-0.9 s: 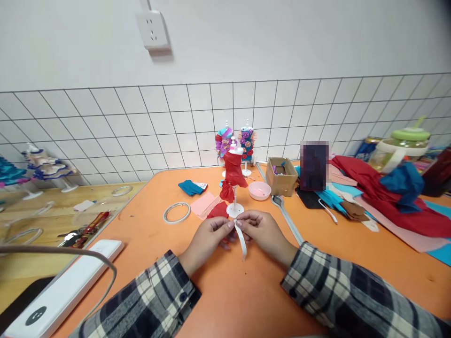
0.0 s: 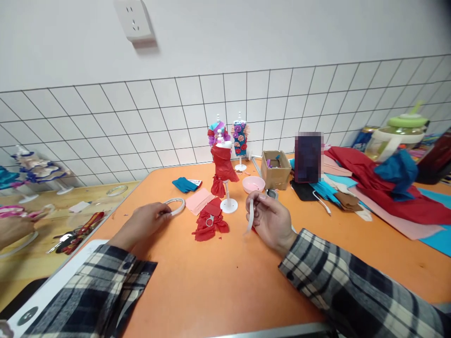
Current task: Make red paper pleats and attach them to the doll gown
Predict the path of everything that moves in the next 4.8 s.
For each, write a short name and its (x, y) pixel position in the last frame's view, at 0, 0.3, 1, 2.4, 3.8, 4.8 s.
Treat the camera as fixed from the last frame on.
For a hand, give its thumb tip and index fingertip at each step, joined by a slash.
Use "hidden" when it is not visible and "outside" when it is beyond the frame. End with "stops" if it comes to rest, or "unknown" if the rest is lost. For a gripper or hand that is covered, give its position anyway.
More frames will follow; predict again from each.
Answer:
white tape strip: (251, 213) (246, 216) (235, 233) (231, 237) (235, 238) (237, 239)
white tape roll: (173, 207) (208, 215) (200, 207) stops
left hand: (171, 213)/(170, 213) (197, 225)/(203, 223) (226, 217)/(232, 230) (227, 218)/(230, 224) (233, 223)/(231, 228) (233, 224)/(231, 228)
right hand: (258, 198)/(252, 203) (255, 203)/(249, 205) (233, 214)/(233, 221) (231, 221)/(232, 223) (232, 223)/(231, 224) (234, 226)/(231, 227)

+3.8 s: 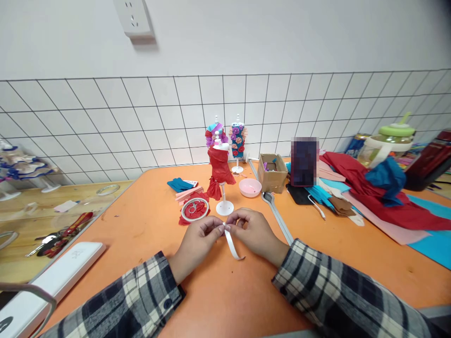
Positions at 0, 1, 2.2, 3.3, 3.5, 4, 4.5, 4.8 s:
white tape strip: (230, 242) (232, 244) (229, 237) (227, 226) (231, 232) (236, 229) (229, 228) (227, 235)
left hand: (229, 227)/(227, 232) (229, 228)/(227, 232) (227, 225)/(225, 223) (226, 221)/(221, 218) (224, 220)/(221, 218) (223, 216)/(221, 207) (229, 225)/(227, 230) (227, 227)/(225, 232)
right hand: (228, 227)/(227, 228) (229, 229)/(227, 231) (229, 226)/(227, 225) (225, 223)/(227, 217) (225, 223)/(227, 223) (231, 219)/(233, 219) (227, 223)/(227, 225) (225, 226)/(226, 228)

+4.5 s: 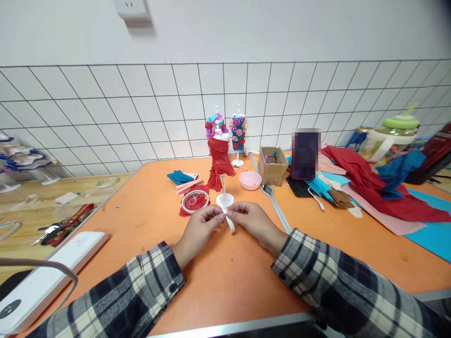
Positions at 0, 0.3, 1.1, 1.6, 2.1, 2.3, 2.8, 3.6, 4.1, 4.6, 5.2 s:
white tape strip: (228, 219) (226, 225) (227, 227) (226, 223) (229, 223) (231, 224) (228, 220) (224, 214) (225, 214) (229, 226) (230, 230)
left hand: (229, 216)/(226, 221) (227, 218)/(225, 223) (224, 215)/(225, 219) (226, 218)/(226, 220) (227, 214)/(226, 218) (225, 213)/(227, 214) (229, 217)/(227, 222) (226, 214)/(226, 217) (229, 220)/(230, 221) (231, 222)/(229, 223) (232, 226)/(228, 228)
right hand: (226, 214)/(226, 216) (224, 217)/(225, 219) (225, 214)/(227, 215) (227, 219)/(227, 221) (225, 216)/(228, 216) (225, 215)/(228, 215) (227, 215)/(226, 215) (227, 216)/(227, 215) (228, 218)/(227, 220) (229, 212)/(230, 212) (234, 211)/(231, 201)

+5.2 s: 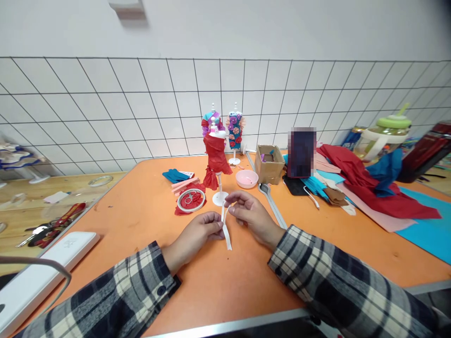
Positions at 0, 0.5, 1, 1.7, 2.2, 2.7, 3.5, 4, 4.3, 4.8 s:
white tape strip: (225, 228) (224, 220) (222, 215) (221, 209) stops
left hand: (228, 224)/(224, 226) (224, 215)/(222, 218) (225, 215)/(223, 218) (218, 209)/(219, 209) (224, 216)/(217, 208) (220, 213)/(213, 205) (223, 215)/(214, 207) (223, 216)/(216, 204) (224, 215)/(219, 200) (223, 216)/(221, 221)
right hand: (230, 210)/(227, 199) (224, 216)/(223, 215) (223, 217)/(224, 217) (224, 213)/(222, 213) (225, 217)/(223, 214) (220, 219)/(224, 207) (226, 213)/(227, 208) (220, 217)/(221, 215) stops

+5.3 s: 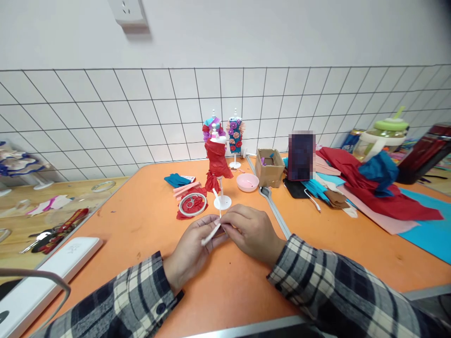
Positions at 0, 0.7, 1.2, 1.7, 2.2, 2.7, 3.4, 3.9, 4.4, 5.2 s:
white tape strip: (216, 228) (224, 214) (216, 217) (212, 216) (214, 208) (212, 203) (212, 205) (213, 204) stops
narrow white tape piece: hidden hidden hidden (215, 264) (240, 224) (277, 201) (272, 202) (268, 214) (267, 209) (266, 207)
left hand: (223, 222)/(223, 223) (229, 220)/(228, 224) (221, 221)/(219, 222) (217, 217)/(215, 220) (217, 219)/(215, 220) (214, 214)/(212, 220) (214, 215)/(213, 219) (216, 215)/(213, 219) (216, 215)/(214, 219) (211, 212)/(210, 220)
right hand: (225, 225)/(221, 223) (228, 220)/(227, 219) (222, 227)/(224, 211) (222, 234)/(217, 239) (238, 211)/(239, 223) (269, 190)/(284, 204) (270, 201)/(281, 198) (274, 205)/(278, 199) (270, 206)/(272, 200) (242, 194)/(242, 194)

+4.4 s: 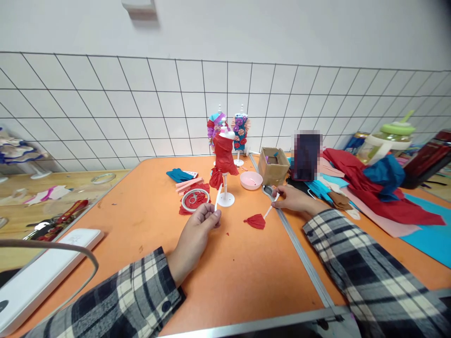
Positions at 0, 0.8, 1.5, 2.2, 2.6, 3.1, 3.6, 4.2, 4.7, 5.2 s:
white tape strip: (218, 200) (217, 197) (220, 197) (219, 197) (221, 198) (223, 201) (231, 223) (232, 229) (230, 225) (237, 206)
narrow white tape piece: (271, 207) (275, 204) (282, 198) stops
left hand: (221, 211)/(218, 215) (217, 208)/(215, 216) (218, 211)/(219, 217) (219, 211)/(219, 217) (219, 212)/(218, 215) (219, 216)/(218, 220) (230, 230)/(226, 233) (229, 226)/(228, 228) (232, 224)/(230, 232) (236, 227)/(238, 206)
right hand: (272, 205)/(274, 198) (247, 192)/(246, 191) (221, 192)/(221, 186) (220, 188)/(221, 183) (224, 184)/(222, 183) (255, 183)/(250, 190) (247, 218)/(243, 221) (238, 229)/(235, 232) (235, 227)/(233, 232) (240, 205)/(250, 177)

